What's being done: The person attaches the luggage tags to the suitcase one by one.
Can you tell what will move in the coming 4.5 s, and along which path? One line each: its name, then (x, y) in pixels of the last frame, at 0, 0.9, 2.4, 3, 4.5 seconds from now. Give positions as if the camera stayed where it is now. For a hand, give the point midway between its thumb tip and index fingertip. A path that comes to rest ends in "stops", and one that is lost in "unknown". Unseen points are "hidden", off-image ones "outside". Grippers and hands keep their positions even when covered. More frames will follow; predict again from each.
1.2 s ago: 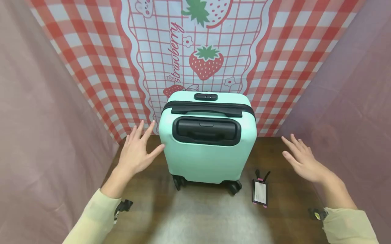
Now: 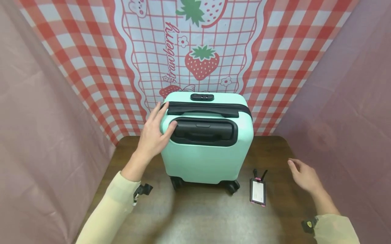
pink luggage tag with black strap: (258, 192) (258, 192) (258, 191) (257, 193) (266, 171)
right hand: (291, 160) (273, 177) (266, 180) (266, 182) (276, 164)

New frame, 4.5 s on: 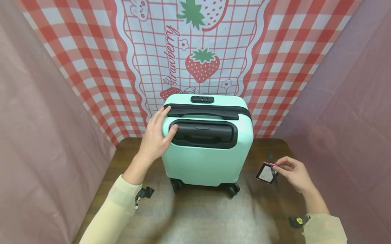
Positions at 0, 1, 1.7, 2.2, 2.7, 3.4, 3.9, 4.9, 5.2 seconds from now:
pink luggage tag with black strap: (266, 174) (277, 124) (256, 123) (232, 130) (230, 138) (225, 146) (231, 152) (238, 152) (233, 157)
left hand: (178, 116) (183, 115) (219, 125) (236, 130) (228, 125) (222, 121) (229, 120) (193, 102) (186, 109)
right hand: (277, 166) (292, 116) (270, 106) (243, 116) (241, 122) (242, 130) (244, 141) (249, 139) (244, 144)

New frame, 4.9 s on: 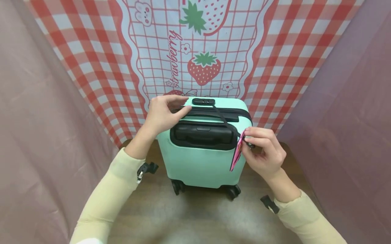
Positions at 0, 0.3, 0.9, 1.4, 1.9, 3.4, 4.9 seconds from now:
pink luggage tag with black strap: (238, 151) (233, 156) (225, 148) (219, 145) (219, 144) (216, 140) (212, 133)
left hand: (194, 104) (188, 111) (188, 115) (188, 115) (195, 106) (210, 104) (212, 106)
right hand: (248, 139) (243, 145) (234, 142) (229, 137) (226, 134) (219, 123) (216, 105)

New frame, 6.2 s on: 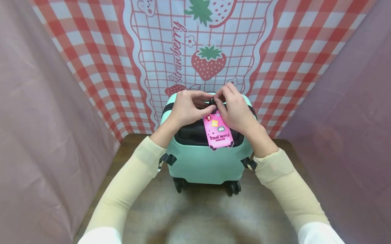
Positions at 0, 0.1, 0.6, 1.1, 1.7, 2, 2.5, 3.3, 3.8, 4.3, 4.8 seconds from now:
pink luggage tag with black strap: (218, 131) (216, 131) (216, 132) (214, 132) (213, 131) stops

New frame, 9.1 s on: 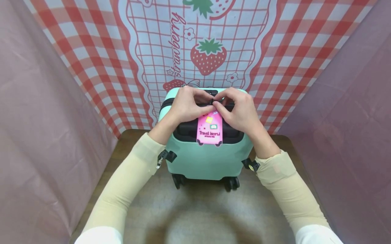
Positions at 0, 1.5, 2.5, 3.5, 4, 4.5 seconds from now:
right hand: (218, 102) (216, 96) (220, 94) (223, 93) (224, 94) (222, 96)

